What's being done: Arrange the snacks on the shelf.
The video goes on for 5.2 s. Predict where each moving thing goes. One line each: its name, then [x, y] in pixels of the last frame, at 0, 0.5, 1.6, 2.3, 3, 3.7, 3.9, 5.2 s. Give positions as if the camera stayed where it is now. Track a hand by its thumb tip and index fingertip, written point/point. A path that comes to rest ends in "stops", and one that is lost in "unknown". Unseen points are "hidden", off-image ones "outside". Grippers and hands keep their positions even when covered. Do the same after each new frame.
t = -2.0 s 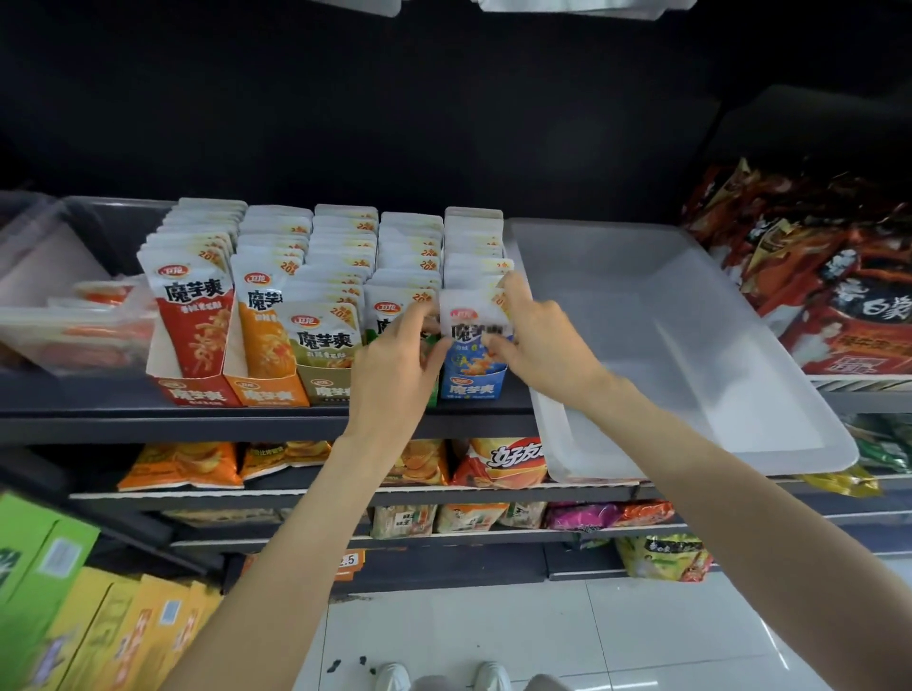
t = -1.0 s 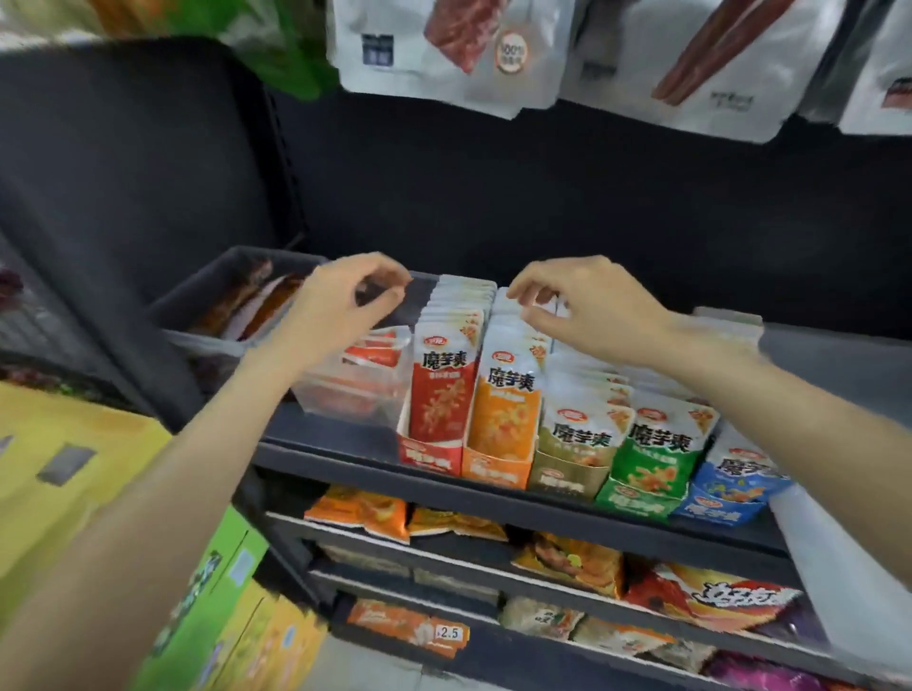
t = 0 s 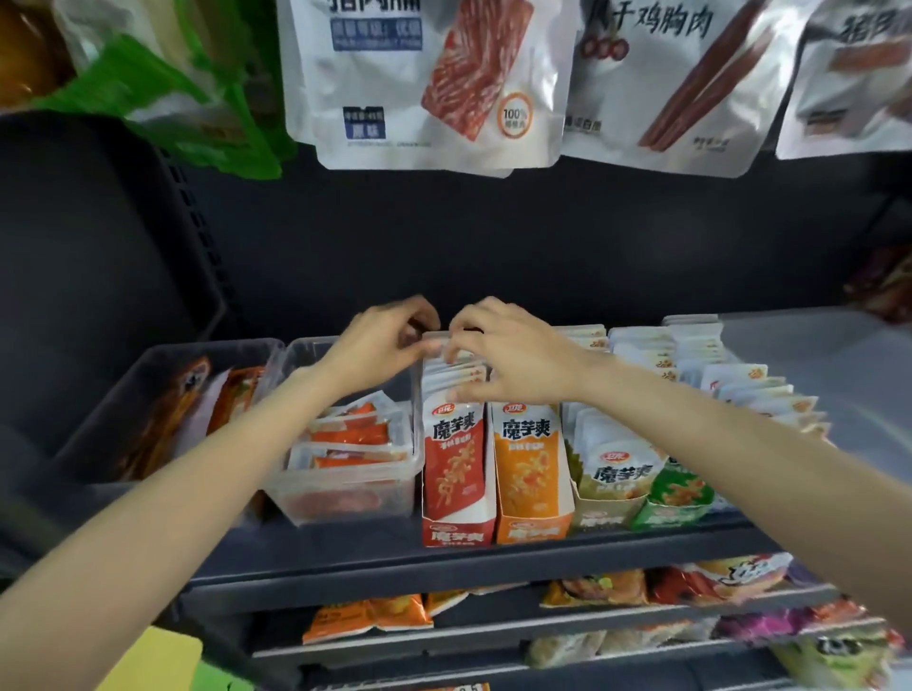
stack of orange snack packets: [527, 427] [527, 427] [527, 427] [527, 427] [527, 427] [541, 413] stops
left hand: [439, 343]/[437, 327] [443, 382]/[444, 362] [486, 461]/[484, 420] [489, 470]/[481, 411] [456, 396]/[430, 319] [521, 448]/[537, 346] [516, 423]/[534, 340] [510, 430]/[533, 340]
right hand: [445, 390]/[446, 351] [459, 370]/[460, 352] [465, 394]/[452, 350] [470, 392]/[457, 332] [461, 383]/[483, 317] [529, 354]/[516, 331] [524, 338]/[514, 335] [536, 341]/[538, 346]

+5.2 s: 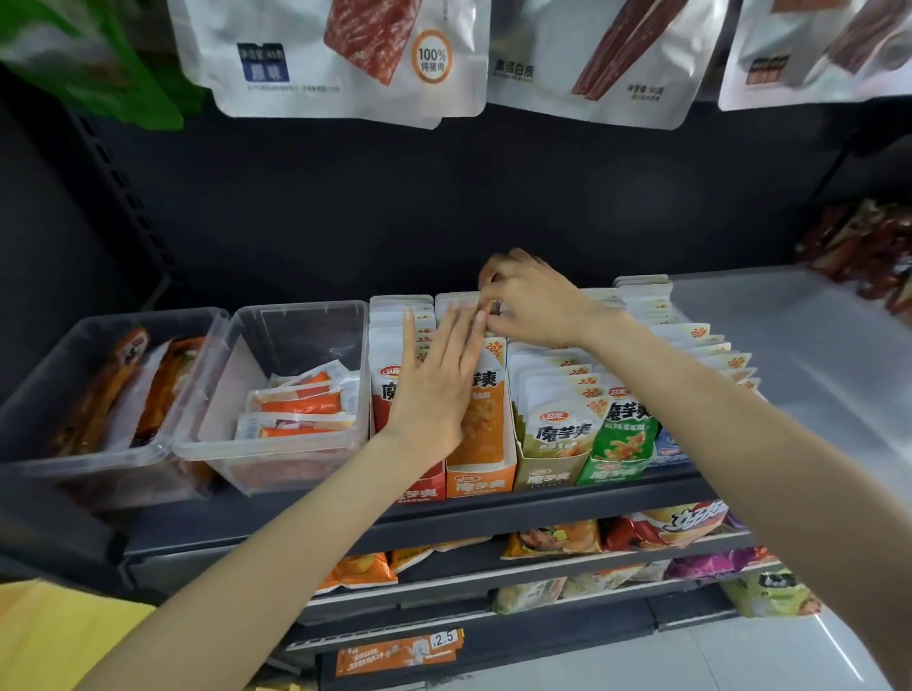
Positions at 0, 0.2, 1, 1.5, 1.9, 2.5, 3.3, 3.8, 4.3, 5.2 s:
stack of orange snack packets: [486, 375] [487, 373] [467, 358] stops
stack of olive snack packets: [553, 392] [553, 392] [552, 377] [546, 376] [553, 379] [556, 380] [553, 371] stops
left hand: [461, 394]/[479, 304] [461, 384]/[481, 304] [592, 420]/[526, 333] [566, 427]/[541, 345] [569, 422]/[556, 360] [576, 426]/[520, 333] [598, 371]/[511, 327] [543, 323]/[517, 298] [520, 312]/[526, 290] [521, 321]/[514, 322]
right hand: [485, 305]/[488, 310] [486, 301]/[485, 299] [548, 316]/[535, 297] [529, 330]/[525, 317] [534, 320]/[529, 299] [548, 340]/[554, 337] [552, 302]/[535, 291] [538, 299]/[527, 301] [550, 289]/[537, 286] [552, 276]/[554, 287]

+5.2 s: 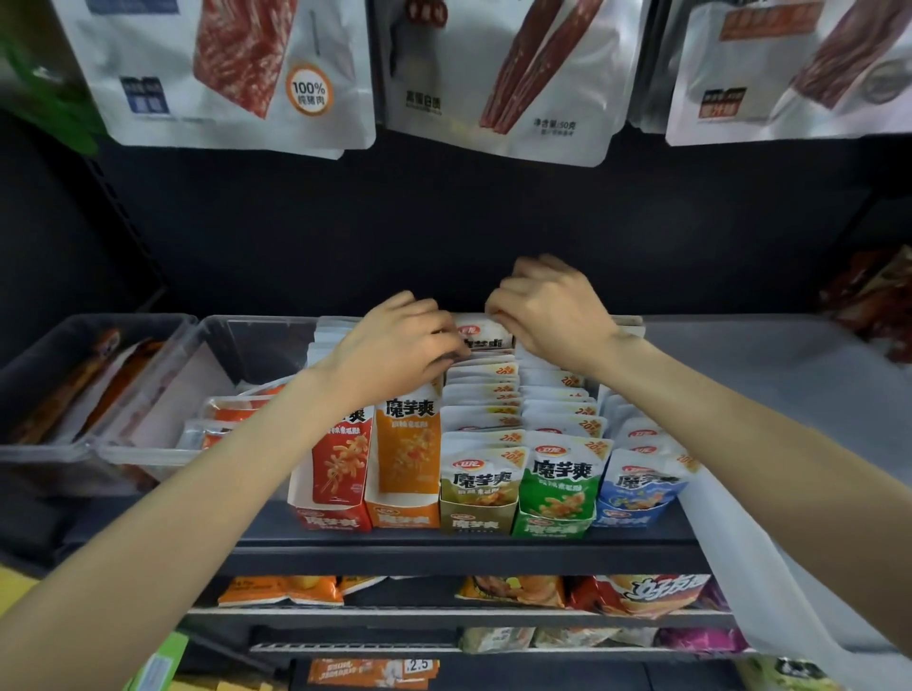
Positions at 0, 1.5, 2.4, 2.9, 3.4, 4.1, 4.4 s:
left hand: [455, 355]/[457, 355] [465, 355]/[461, 334] [479, 384]/[457, 331] [478, 397]/[474, 344] [476, 358]/[479, 313] [490, 331]/[469, 333] [477, 310]/[473, 321]
right hand: [499, 310]/[503, 321] [489, 317]/[476, 320] [497, 385]/[490, 335] [501, 406]/[495, 348] [484, 396]/[485, 338] [492, 343]/[495, 322] [489, 323]/[492, 317]

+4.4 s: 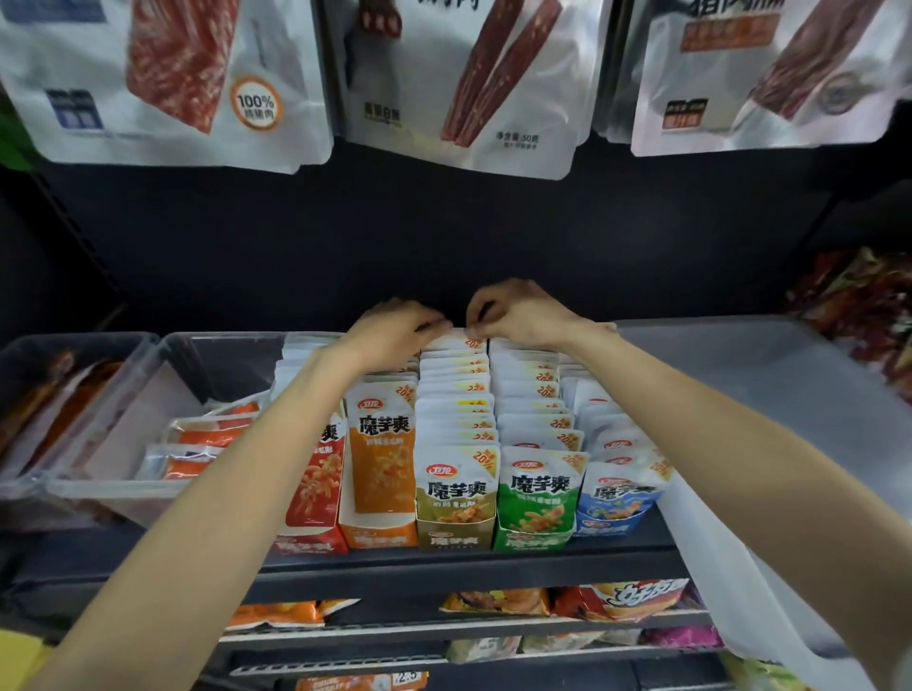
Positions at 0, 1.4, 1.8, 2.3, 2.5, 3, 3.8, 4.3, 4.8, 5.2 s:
stack of olive snack packets: [456, 427] [456, 428] [511, 458] stops
stack of green snack packets: [536, 430] [536, 430] [536, 430] [537, 430] [535, 426] [541, 427] [538, 426] [541, 423] [543, 423] [530, 410]
left hand: [451, 321]/[448, 331] [442, 366]/[440, 321] [536, 423]/[537, 387] [545, 468]/[539, 383] [516, 497]/[517, 438] [518, 476]/[518, 436] [570, 407]/[532, 355] [551, 485]/[551, 366] [553, 486]/[549, 365] [520, 357]/[517, 320]
right hand: [463, 334]/[467, 328] [491, 370]/[471, 329] [592, 365]/[572, 359] [536, 391]/[545, 370] [542, 417]/[550, 379] [541, 367]/[539, 359] [534, 356]/[538, 332] [530, 365]/[521, 334] [537, 352]/[518, 314] [553, 347]/[520, 321]

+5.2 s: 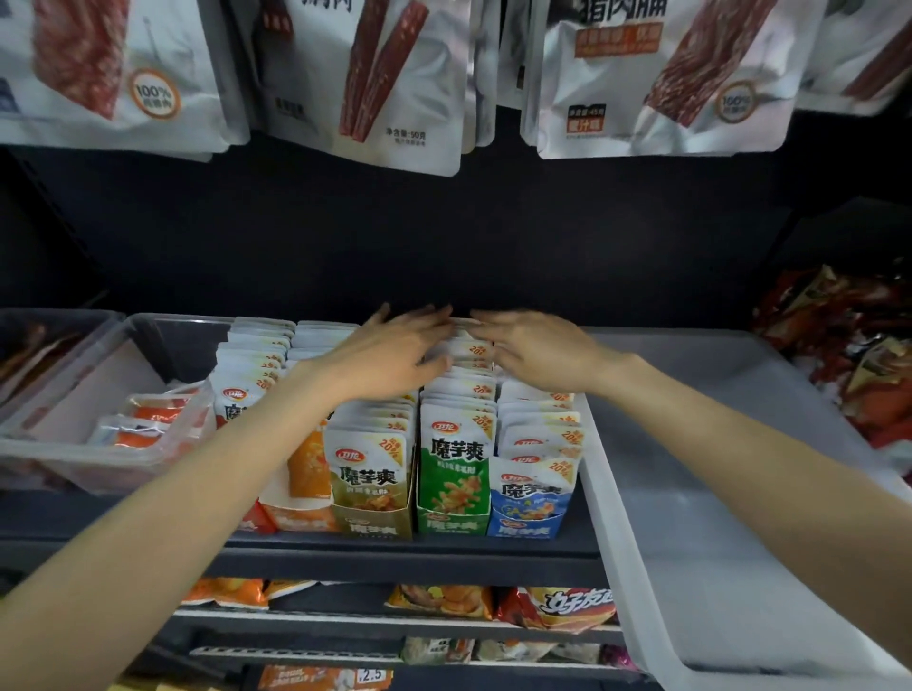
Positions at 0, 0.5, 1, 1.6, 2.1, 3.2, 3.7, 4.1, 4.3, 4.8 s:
stack of green snack packets: [459, 406] [458, 406] [460, 402] [458, 407] [459, 408] [466, 412] [457, 378] stops
left hand: [452, 354]/[459, 319] [457, 361]/[455, 348] [446, 367]/[453, 329] [447, 388]/[461, 356] [458, 403]/[462, 360] [484, 370]/[464, 315] [530, 379]/[520, 322] [568, 485]/[564, 355] [567, 480]/[566, 389] [541, 496]/[536, 429]
right hand: [487, 346]/[460, 319] [478, 345]/[471, 338] [477, 341]/[472, 326] [474, 370]/[479, 365] [465, 383]/[472, 383] [471, 327]/[459, 319] [571, 362]/[549, 347] [566, 358]/[548, 346] [549, 362]/[544, 341] [526, 401]/[556, 379]

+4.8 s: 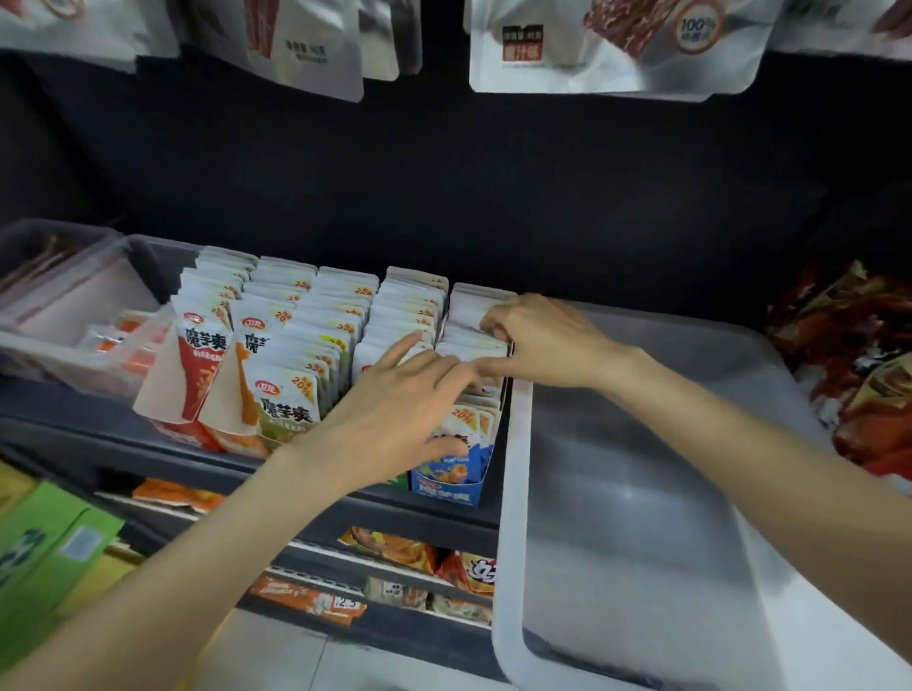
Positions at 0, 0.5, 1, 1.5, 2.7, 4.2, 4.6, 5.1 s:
left hand: [456, 462]/[465, 393] [452, 459]/[487, 368] [467, 410]/[472, 293] [474, 337]/[469, 285] [475, 367]/[478, 311] [492, 364]/[488, 309] [487, 358]/[486, 304] [462, 420]/[430, 346]
right hand: [462, 364]/[501, 347] [482, 340]/[480, 325] [528, 316]/[517, 280] [491, 326]/[515, 291] [494, 397]/[485, 316] [505, 336]/[494, 292] [518, 332]/[507, 281] [476, 409]/[501, 328]

